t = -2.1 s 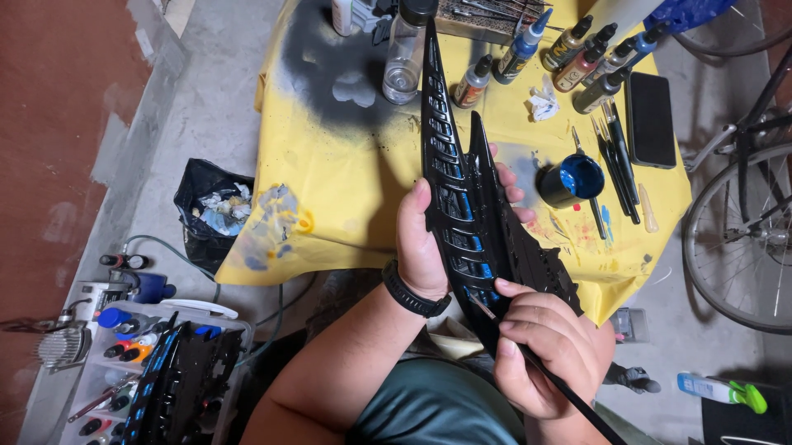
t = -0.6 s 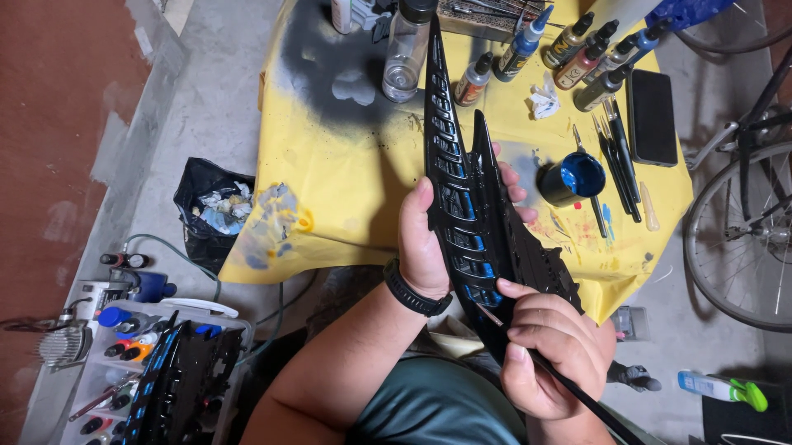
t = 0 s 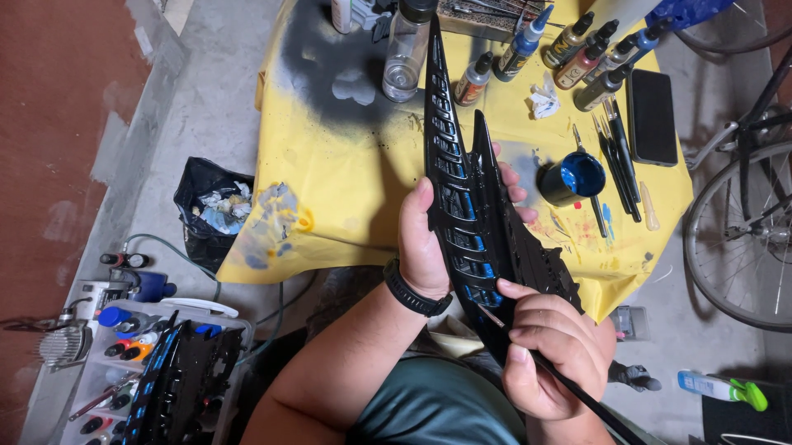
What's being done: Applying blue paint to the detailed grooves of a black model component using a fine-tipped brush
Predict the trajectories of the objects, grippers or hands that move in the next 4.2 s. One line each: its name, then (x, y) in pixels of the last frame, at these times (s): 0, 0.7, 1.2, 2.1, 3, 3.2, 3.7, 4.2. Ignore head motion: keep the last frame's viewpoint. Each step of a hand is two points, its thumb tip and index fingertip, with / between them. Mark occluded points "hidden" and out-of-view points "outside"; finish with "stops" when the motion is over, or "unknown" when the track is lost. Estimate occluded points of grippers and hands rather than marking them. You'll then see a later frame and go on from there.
black wing-shaped model part with blue grooves: (480, 229) (480, 229) (480, 229) (473, 228) (477, 234) (483, 241) (508, 258) (512, 267)
fine-tipped black paintbrush: (559, 376) (553, 372) (559, 373) (649, 186) (702, 263) (702, 334) (593, 430) outside
left hand: (428, 183)/(496, 151) (427, 181)/(495, 152) (428, 181)/(495, 152) (422, 164)/(481, 141) (417, 163)/(487, 146) (421, 164)/(497, 148) (451, 165)/(537, 155) (409, 189)/(496, 155)
right hand: (516, 343)/(519, 337) (513, 341)/(515, 333) (517, 341)/(518, 336) (626, 181)/(633, 175) (662, 250)/(655, 236) (629, 321)/(636, 304) (571, 419)/(568, 404) outside/(564, 434)

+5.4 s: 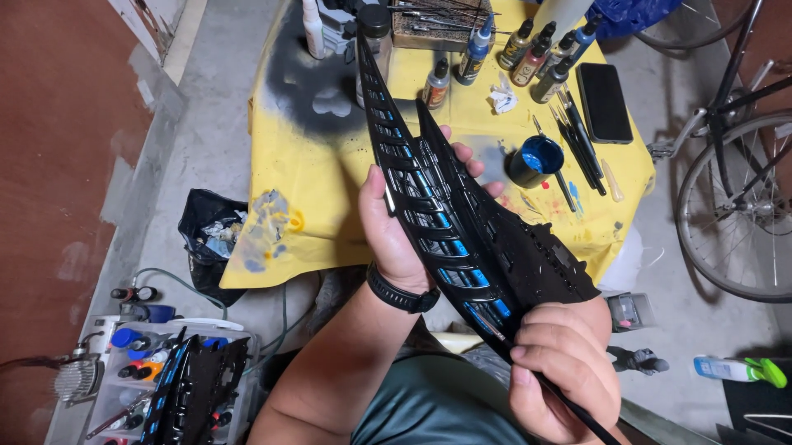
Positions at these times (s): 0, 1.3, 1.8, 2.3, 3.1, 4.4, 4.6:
fine-tipped black paintbrush: (553, 389) (642, 250) (615, 213) (651, 256) (521, 394) (515, 388) (514, 388)
right hand: (516, 362)/(520, 351) (610, 228)/(611, 221) (590, 195)/(592, 189) (617, 230)/(625, 221) (490, 373)/(505, 361) (481, 366)/(494, 354) (481, 367)/(493, 355)

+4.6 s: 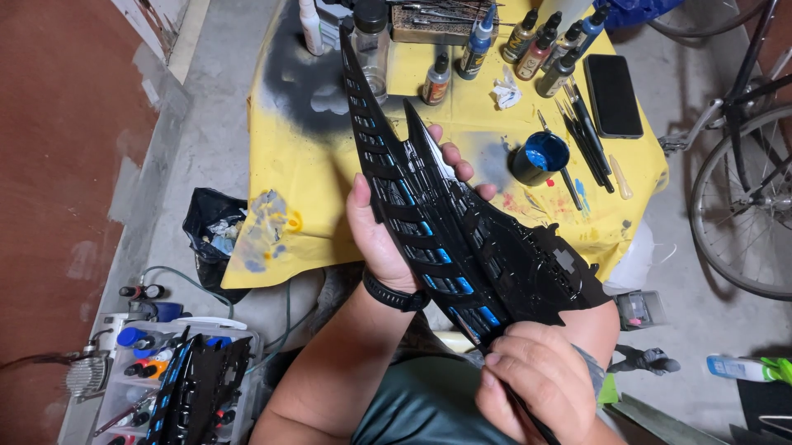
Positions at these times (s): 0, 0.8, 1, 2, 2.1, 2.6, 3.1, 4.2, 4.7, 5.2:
fine-tipped black paintbrush: (515, 396) (514, 394) (516, 397) (524, 401) (534, 410) (519, 401) (515, 397) (522, 402) stops
right hand: (480, 373)/(493, 361) (480, 373)/(494, 358) (482, 374)/(495, 359) (489, 376)/(502, 363) (498, 385)/(514, 373) (484, 379)/(499, 364) (479, 376)/(492, 362) (486, 379)/(498, 365) stops

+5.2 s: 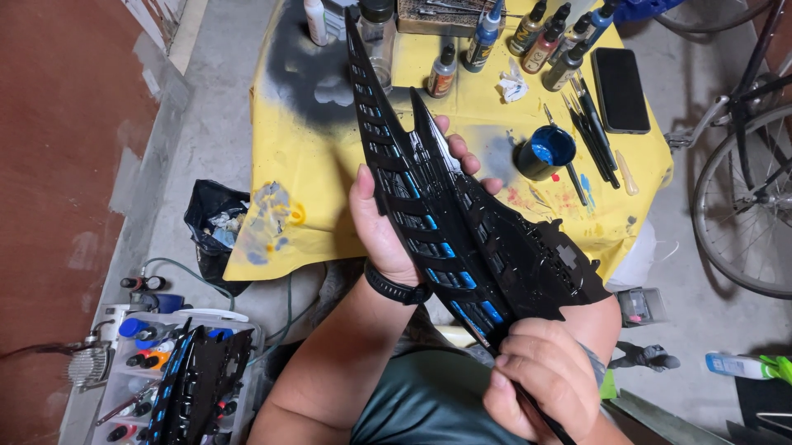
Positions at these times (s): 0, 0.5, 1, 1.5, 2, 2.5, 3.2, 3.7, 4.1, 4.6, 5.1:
black wing-shaped model part with blue grooves: (465, 226) (465, 226) (464, 227) (466, 230) (464, 229) (460, 229) (461, 228) (411, 193) (396, 158) (355, 173) (365, 178)
fine-tipped black paintbrush: (528, 399) (530, 401) (532, 403) (556, 394) (553, 389) (541, 384) (554, 391) (691, 257) (662, 176) (617, 166) (611, 165)
left hand: (367, 171)/(443, 122) (368, 171)/(442, 124) (368, 171)/(442, 124) (376, 163)/(450, 130) (387, 158)/(452, 138) (385, 157)/(450, 135) (386, 157)/(450, 137) (353, 145)/(417, 115) (367, 133)/(424, 121) (367, 176)/(404, 167) (375, 165)/(417, 158)
right hand: (492, 375)/(504, 360) (495, 378)/(507, 363) (496, 381)/(510, 368) (546, 389)/(548, 379) (520, 361)/(528, 354) (504, 353)/(514, 346) (520, 364)/(527, 357) (667, 243)/(673, 235) (626, 163)/(628, 161) (583, 151)/(593, 148) (578, 149)/(585, 150)

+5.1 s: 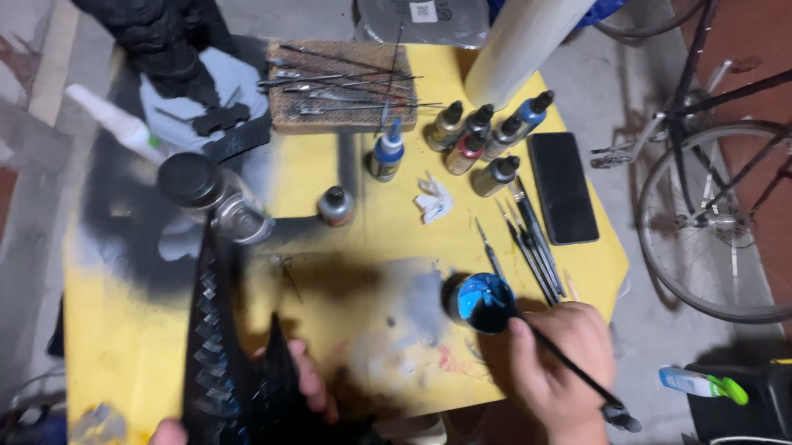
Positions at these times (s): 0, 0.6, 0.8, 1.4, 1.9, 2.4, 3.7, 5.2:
black wing-shaped model part with blue grooves: (235, 389) (355, 424) outside outside outside outside outside outside
fine-tipped black paintbrush: (557, 355) outside outside outside outside outside outside outside
left hand: (255, 350)/(310, 339) (334, 313)/(402, 354) (376, 362)/(436, 410) outside outside outside outside outside
right hand: (515, 324)/(523, 321) outside outside outside outside outside outside outside

